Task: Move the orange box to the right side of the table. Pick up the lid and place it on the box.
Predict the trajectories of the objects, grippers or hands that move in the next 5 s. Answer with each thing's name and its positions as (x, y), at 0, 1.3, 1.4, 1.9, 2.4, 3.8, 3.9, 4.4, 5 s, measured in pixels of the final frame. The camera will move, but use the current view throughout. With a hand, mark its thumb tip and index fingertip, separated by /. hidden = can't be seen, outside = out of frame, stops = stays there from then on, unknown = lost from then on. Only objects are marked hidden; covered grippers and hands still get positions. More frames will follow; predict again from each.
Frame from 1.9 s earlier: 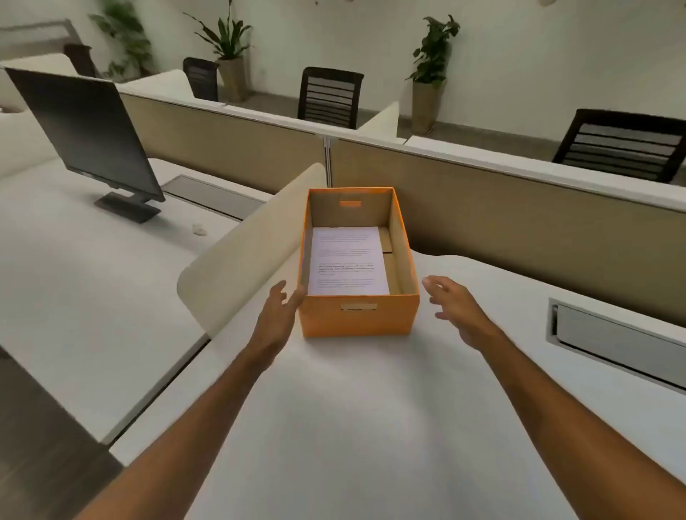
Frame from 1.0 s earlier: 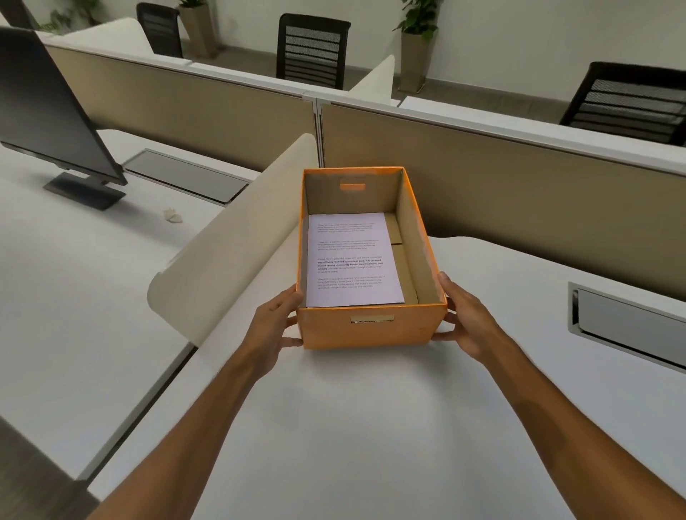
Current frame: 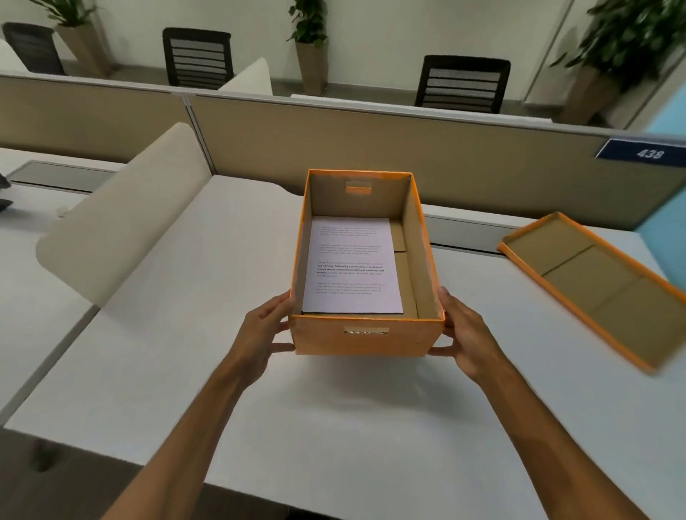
orange cardboard box: (364, 265) (409, 364) (409, 363) (394, 335) stops
orange box lid: (598, 287) (598, 287) (598, 287) (598, 287) (598, 287) (598, 287) (598, 287) (579, 281) (590, 278)
left hand: (293, 295)/(300, 289) (329, 441)/(332, 411) (329, 441)/(330, 410) (330, 426)/(321, 393) (446, 438)/(430, 385) (604, 321)/(572, 310) (592, 315)/(563, 309) (589, 306)/(591, 309) (624, 297)/(608, 292)
right hand: (439, 289)/(427, 287) (504, 462)/(487, 440) (507, 461)/(488, 437) (513, 452)/(489, 438) (576, 461)/(567, 433) outside outside/(685, 359) (671, 346)/(671, 345) outside

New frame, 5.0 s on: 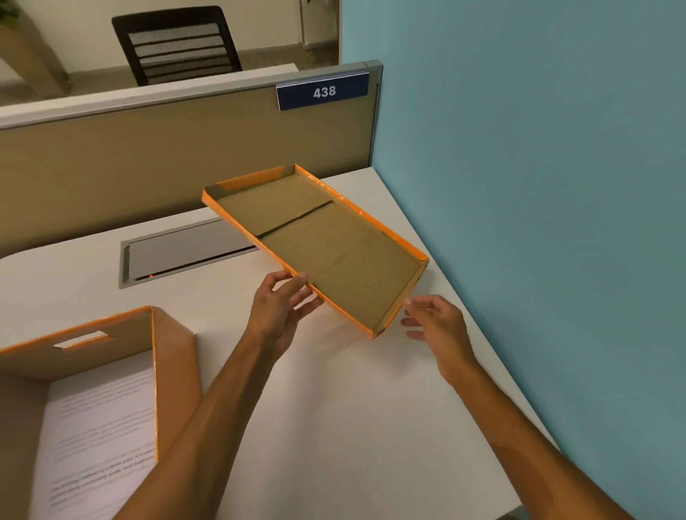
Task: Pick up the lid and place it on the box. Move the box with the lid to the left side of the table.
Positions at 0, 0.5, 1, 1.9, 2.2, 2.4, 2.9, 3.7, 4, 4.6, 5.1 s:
orange box lid: (317, 244) (275, 256) (247, 235) (103, 328) (27, 397) (19, 436) (51, 497) (63, 492) (70, 484) (119, 456) (128, 464)
left hand: (306, 276)/(300, 273) (326, 346)/(303, 345) (286, 415)/(275, 378) outside outside outside outside outside outside outside outside
right hand: (407, 301)/(408, 305) (345, 406)/(360, 365) (343, 445)/(361, 425) outside/(221, 442) outside/(149, 459) outside/(136, 485) outside outside outside (120, 360)/(146, 322) (126, 350)/(153, 312)

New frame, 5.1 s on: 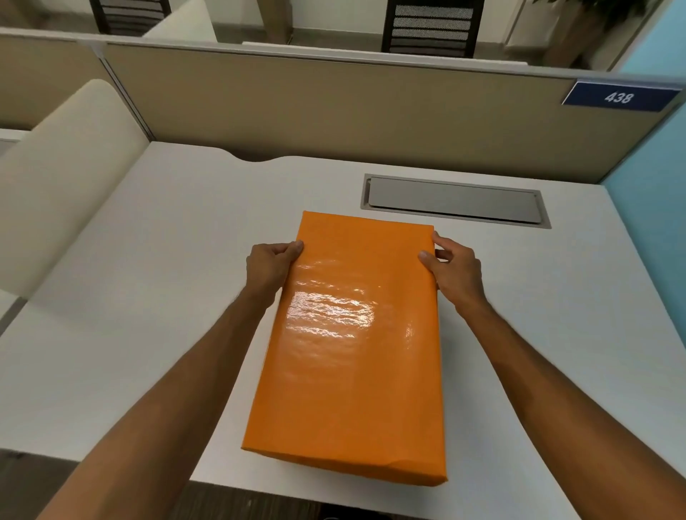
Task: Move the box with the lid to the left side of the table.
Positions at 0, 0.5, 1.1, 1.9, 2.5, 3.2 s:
orange cardboard box: (341, 472) (341, 472) (340, 473) (283, 410) (151, 314) (98, 241)
orange box lid: (357, 335) (356, 331) (356, 340) (286, 284) (177, 218) (129, 168)
left hand: (299, 239)/(295, 245) (292, 262)/(284, 258) (287, 339)/(281, 312) (212, 291)/(208, 267) (113, 219)/(119, 202) (75, 165)/(86, 158)
right hand: (421, 252)/(437, 233) (431, 275)/(447, 257) (424, 361)/(436, 329) (353, 295)/(368, 265) (221, 228)/(251, 211) (161, 173)/(193, 166)

